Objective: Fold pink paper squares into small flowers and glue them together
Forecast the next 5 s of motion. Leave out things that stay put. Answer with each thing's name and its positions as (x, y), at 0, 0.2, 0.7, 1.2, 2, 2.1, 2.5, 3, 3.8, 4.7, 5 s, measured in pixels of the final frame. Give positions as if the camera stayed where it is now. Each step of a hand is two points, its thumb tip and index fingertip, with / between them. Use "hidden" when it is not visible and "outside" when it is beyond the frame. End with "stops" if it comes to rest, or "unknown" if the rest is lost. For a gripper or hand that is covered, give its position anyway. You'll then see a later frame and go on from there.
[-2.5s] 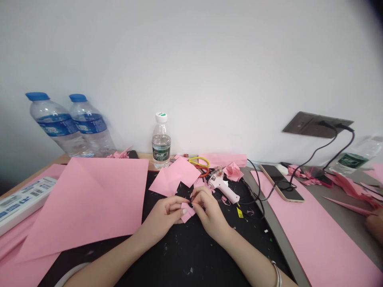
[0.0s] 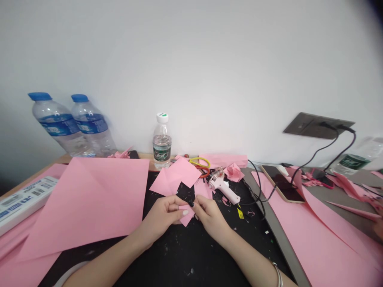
small folded pink paper: (186, 214) (186, 212) (189, 212) (189, 211) (186, 205) (186, 205) (186, 205) (185, 204) (185, 205) (186, 204) (188, 202)
left hand: (191, 211)/(189, 208) (190, 209)/(188, 206) (191, 211)/(191, 206) (191, 209)/(191, 200) (188, 202)/(187, 208) (188, 203)/(187, 209) (189, 201)/(186, 209) (190, 206)/(186, 209) (191, 205)/(187, 209) (190, 207)/(191, 212) (189, 205)/(193, 207)
right hand: (192, 202)/(199, 214) (193, 201)/(198, 214) (195, 200)/(200, 211) (195, 200)/(199, 209) (191, 206)/(193, 206) (191, 207)/(193, 207) (190, 209)/(194, 216) (187, 211)/(189, 213) (191, 205)/(198, 215) stops

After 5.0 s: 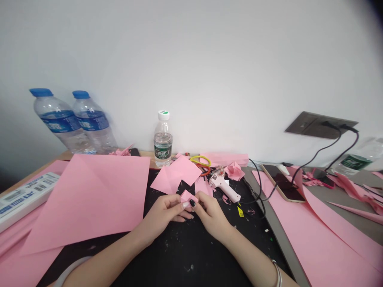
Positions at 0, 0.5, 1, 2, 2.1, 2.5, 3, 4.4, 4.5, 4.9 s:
small folded pink paper: (189, 200) (186, 202) (185, 202) (187, 214) (187, 215) (187, 212) (189, 212) (186, 203) stops
left hand: (190, 202)/(193, 204) (189, 202)/(188, 205) (190, 206)/(190, 208) (193, 218)/(192, 226) (194, 218)/(193, 225) (194, 214)/(193, 221) (195, 214)/(195, 221) (188, 205)/(190, 210) (188, 205)/(191, 208) (186, 204)/(191, 205)
right hand: (193, 200)/(197, 210) (191, 205)/(195, 213) (194, 201)/(195, 204) (189, 209)/(192, 215) (189, 209)/(193, 215) (194, 207)/(188, 215) (204, 201)/(190, 211) (193, 203)/(194, 202) stops

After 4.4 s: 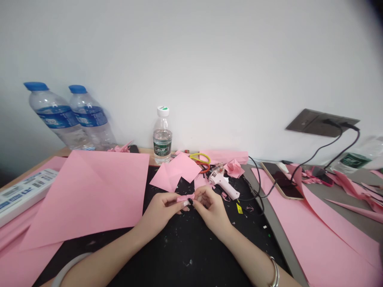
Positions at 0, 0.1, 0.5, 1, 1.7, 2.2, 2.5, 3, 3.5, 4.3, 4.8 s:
small folded pink paper: (186, 199) (185, 198) (186, 198) (189, 198) (186, 202) (187, 205) (186, 200) (186, 201) (188, 208) (192, 202) (190, 204)
left hand: (188, 201)/(189, 207) (188, 201)/(190, 205) (186, 201)/(190, 202) (184, 197)/(188, 207) (185, 203)/(183, 213) (182, 207)/(188, 210) (184, 199)/(183, 198) (186, 202)/(183, 198) (185, 212)/(187, 197) (189, 214)/(190, 195) (191, 212)/(189, 197)
right hand: (192, 200)/(193, 199) (193, 200)/(192, 198) (192, 201)/(192, 200) (192, 196)/(193, 197) (187, 202)/(189, 202) (185, 206)/(187, 205) (189, 196)/(190, 201) (189, 199)/(192, 203) (187, 207)/(189, 211) (191, 199)/(197, 207) (188, 204)/(193, 205)

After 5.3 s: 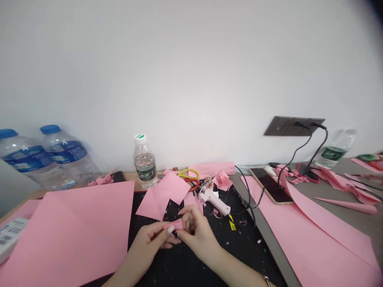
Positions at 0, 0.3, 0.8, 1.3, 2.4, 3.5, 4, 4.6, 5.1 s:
small folded pink paper: (174, 226) (174, 226) (175, 230) (170, 226) (177, 231) (179, 245) (178, 243) (177, 238) (178, 241)
left hand: (176, 226)/(180, 226) (176, 225)/(182, 223) (177, 226)/(181, 231) (172, 220)/(176, 223) (180, 236)/(179, 245) (181, 246)/(182, 257) (181, 240)/(179, 252) (181, 236)/(179, 248) (178, 243)/(179, 245)
right hand: (178, 231)/(180, 219) (180, 225)/(181, 223) (180, 224)/(180, 232) (183, 235)/(169, 224) (182, 221)/(178, 224) (173, 241)/(175, 243) (184, 226)/(170, 241) (178, 225)/(185, 234) (176, 233)/(189, 243)

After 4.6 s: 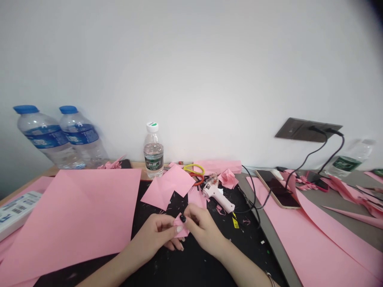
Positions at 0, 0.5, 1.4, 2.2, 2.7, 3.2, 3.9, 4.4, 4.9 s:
small folded pink paper: (181, 227) (182, 231) (177, 221) (178, 227) (177, 225) (180, 230) (179, 230) (175, 233) (183, 215)
left hand: (186, 225)/(183, 238) (181, 233)/(182, 234) (184, 223)/(185, 225) (186, 234)/(188, 238) (184, 225)/(187, 230) (186, 234)/(187, 243) (186, 233)/(182, 245) (174, 243)/(170, 243) (180, 227)/(177, 226)
right hand: (183, 215)/(189, 224) (181, 223)/(193, 234) (189, 212)/(186, 216) (180, 223)/(183, 231) (189, 219)/(174, 226) (183, 220)/(185, 225) (186, 217)/(191, 225) (175, 244)/(185, 238) (186, 213)/(192, 226)

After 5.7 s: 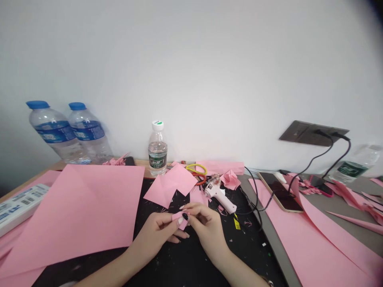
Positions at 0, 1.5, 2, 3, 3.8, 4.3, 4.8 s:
small folded pink paper: (180, 220) (184, 230) (183, 227) (183, 228) (180, 221) (178, 217) (183, 231)
left hand: (185, 219)/(188, 227) (187, 230)/(180, 245) (187, 226)/(178, 244) (187, 229)/(181, 246) (186, 218)/(187, 228) (184, 216)/(185, 223) (189, 229)/(186, 243)
right hand: (186, 214)/(185, 217) (184, 217)/(183, 222) (185, 218)/(177, 225) (187, 213)/(193, 227) (189, 213)/(179, 220) (189, 219)/(176, 217) (185, 221)/(194, 231)

